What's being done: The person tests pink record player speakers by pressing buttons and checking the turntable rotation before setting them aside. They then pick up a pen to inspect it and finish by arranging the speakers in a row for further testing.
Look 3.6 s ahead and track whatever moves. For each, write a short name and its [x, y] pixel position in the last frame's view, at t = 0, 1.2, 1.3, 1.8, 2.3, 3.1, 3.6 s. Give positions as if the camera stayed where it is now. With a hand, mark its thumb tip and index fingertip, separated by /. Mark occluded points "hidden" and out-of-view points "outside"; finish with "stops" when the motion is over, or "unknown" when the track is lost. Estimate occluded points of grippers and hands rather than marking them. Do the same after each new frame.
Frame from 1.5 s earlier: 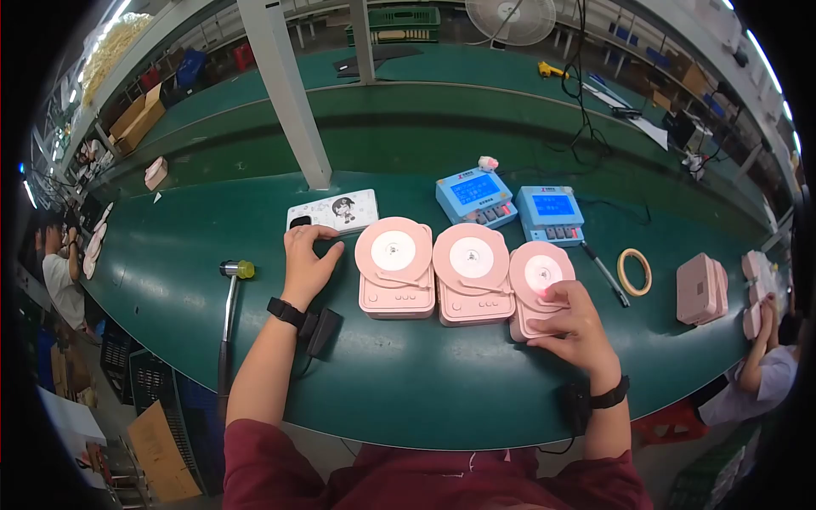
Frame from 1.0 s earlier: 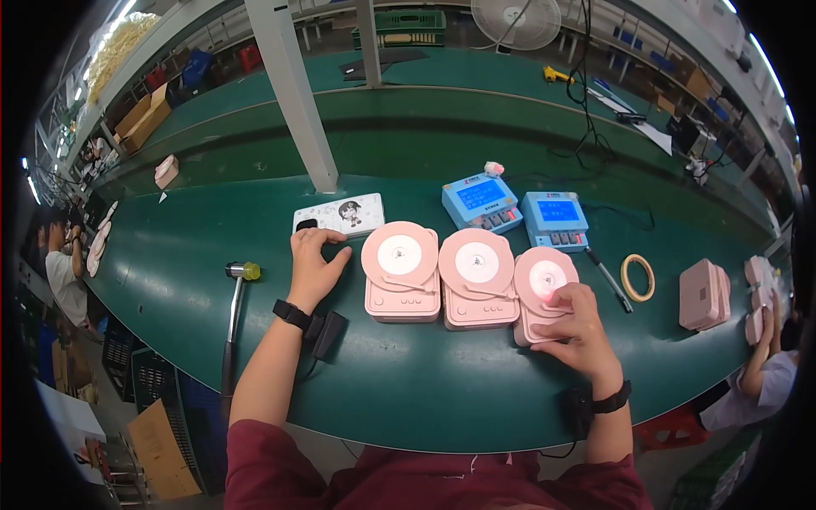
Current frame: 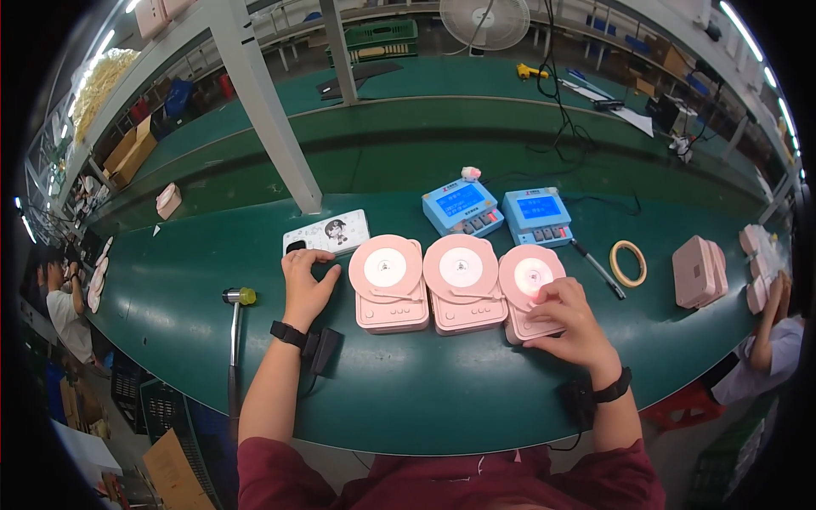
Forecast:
pink record player speaker: [532, 292] [674, 280] [672, 278] [688, 276] stops
pink record player speaker: [464, 282] [464, 282] [464, 282] [464, 282] [519, 285] stops
pink record player speaker: [389, 282] [389, 282] [389, 282] [395, 283] [453, 302] [447, 301] [446, 301]
left hand: [333, 270]/[328, 260] [329, 264]/[322, 255] [326, 268]/[320, 259] [369, 273]/[364, 253] [395, 315]/[408, 271] [393, 312]/[397, 274] [393, 311]/[396, 273]
right hand: [531, 347]/[534, 318] [683, 285]/[697, 283] [682, 283]/[697, 280] [701, 271]/[724, 263] [523, 288]/[540, 244] [528, 306]/[540, 250] [541, 307]/[542, 250]

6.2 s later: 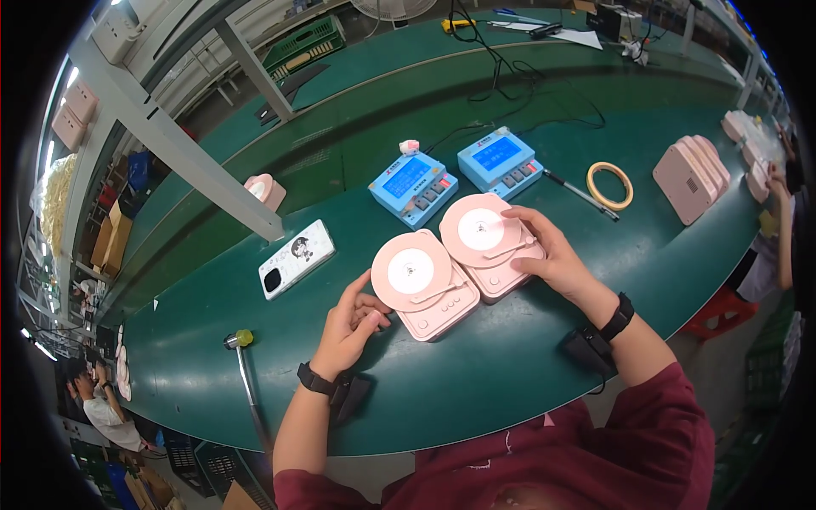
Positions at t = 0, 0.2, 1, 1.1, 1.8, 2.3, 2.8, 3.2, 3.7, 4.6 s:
pink record player speaker: [263, 193] [263, 193] [263, 193] [263, 193] [263, 193] [263, 193] [263, 193] [263, 193] [406, 131] [321, 296]
right hand: [516, 267]/[505, 215] [514, 266]/[507, 221] [499, 303]/[498, 285] [499, 304]/[498, 286] [499, 305]/[500, 285] [498, 301]/[497, 267] [500, 305]/[499, 289] [497, 303]/[497, 288] [496, 311]/[494, 293] [501, 304]/[497, 285]

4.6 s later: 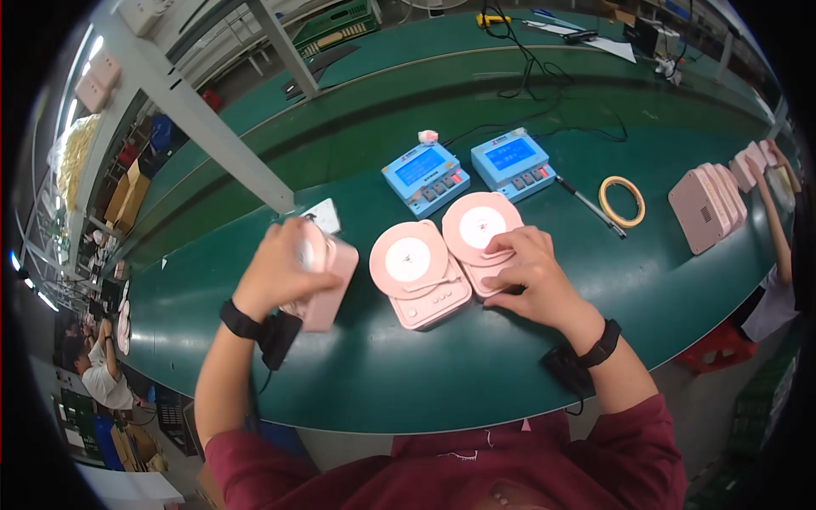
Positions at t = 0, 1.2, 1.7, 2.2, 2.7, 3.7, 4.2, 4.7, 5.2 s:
pink record player speaker: [488, 242] [572, 223] [686, 231] [690, 240] [715, 205] hidden hidden hidden hidden
pink record player speaker: [418, 273] [418, 273] [418, 273] [418, 273] [418, 273] [510, 253] stops
pink record player speaker: [319, 274] [357, 293] [444, 289] [454, 283] [450, 286] [434, 267] stops
left hand: [330, 277]/[304, 215] [348, 320]/[326, 257] [428, 315]/[411, 242] [444, 309]/[415, 238] [448, 322]/[417, 240] [425, 325]/[399, 230] [424, 327]/[398, 231] unknown
right hand: [494, 304]/[492, 285] [598, 236]/[595, 204] [709, 241]/[708, 227] [693, 261]/[714, 250] [665, 230]/[695, 211] [541, 278]/[523, 206] [533, 287]/[530, 201] [526, 288]/[531, 204] [527, 280]/[532, 205]

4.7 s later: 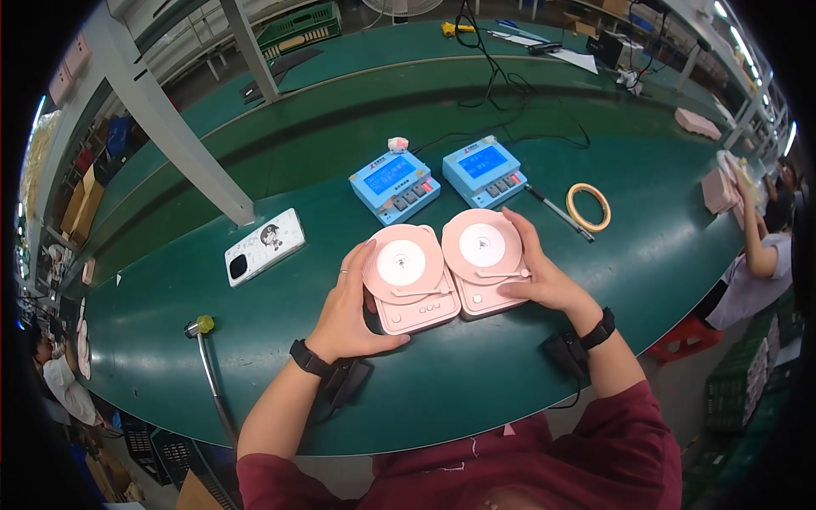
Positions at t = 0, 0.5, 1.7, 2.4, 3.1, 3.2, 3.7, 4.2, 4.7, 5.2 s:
smartphone in white cartoon case: [265, 246] [265, 246] [265, 246] [265, 246] [271, 243] [268, 243] [238, 225] [229, 232] [229, 229] [249, 228]
right hand: [504, 295]/[506, 211] [505, 287]/[507, 212] [512, 275]/[510, 219] [511, 278]/[510, 223] [501, 315]/[490, 297] stops

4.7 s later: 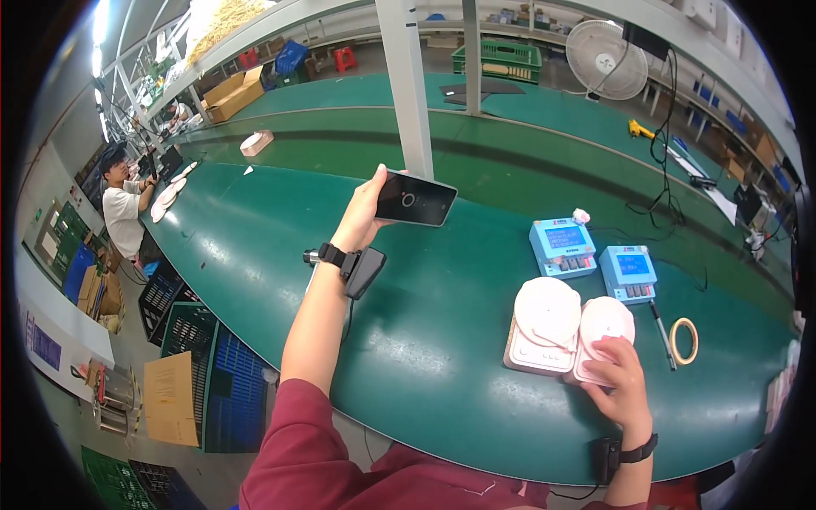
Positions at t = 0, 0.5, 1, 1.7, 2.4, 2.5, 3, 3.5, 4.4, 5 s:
pink record player speaker: [604, 339] [607, 339] [610, 340] [629, 345] [628, 346] [628, 346] [610, 336] stops
smartphone in white cartoon case: [414, 200] [419, 209] [433, 218] [426, 221] stops
left hand: [380, 165]/[409, 176] [376, 190]/[390, 190] [426, 221]/[423, 209] [355, 177]/[331, 145] [290, 193]/[340, 203] [293, 191]/[346, 208] [467, 253]/[458, 286] [491, 263]/[474, 286] [481, 266]/[466, 285] unknown

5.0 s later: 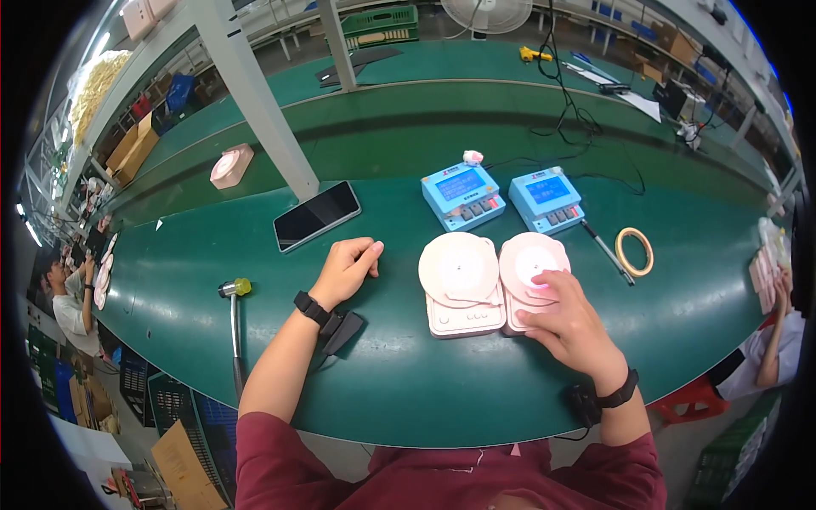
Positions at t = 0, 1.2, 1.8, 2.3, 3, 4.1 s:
pink record player speaker: [535, 280] [564, 256] [653, 223] [709, 280] stops
pink record player speaker: [462, 283] [462, 283] [462, 283] [462, 283] [493, 280] [507, 287]
right hand: [531, 335]/[526, 317] [579, 287]/[584, 259] [661, 241]/[682, 226] [709, 281]/[725, 305] [518, 315]/[530, 244] [531, 318]/[525, 258]

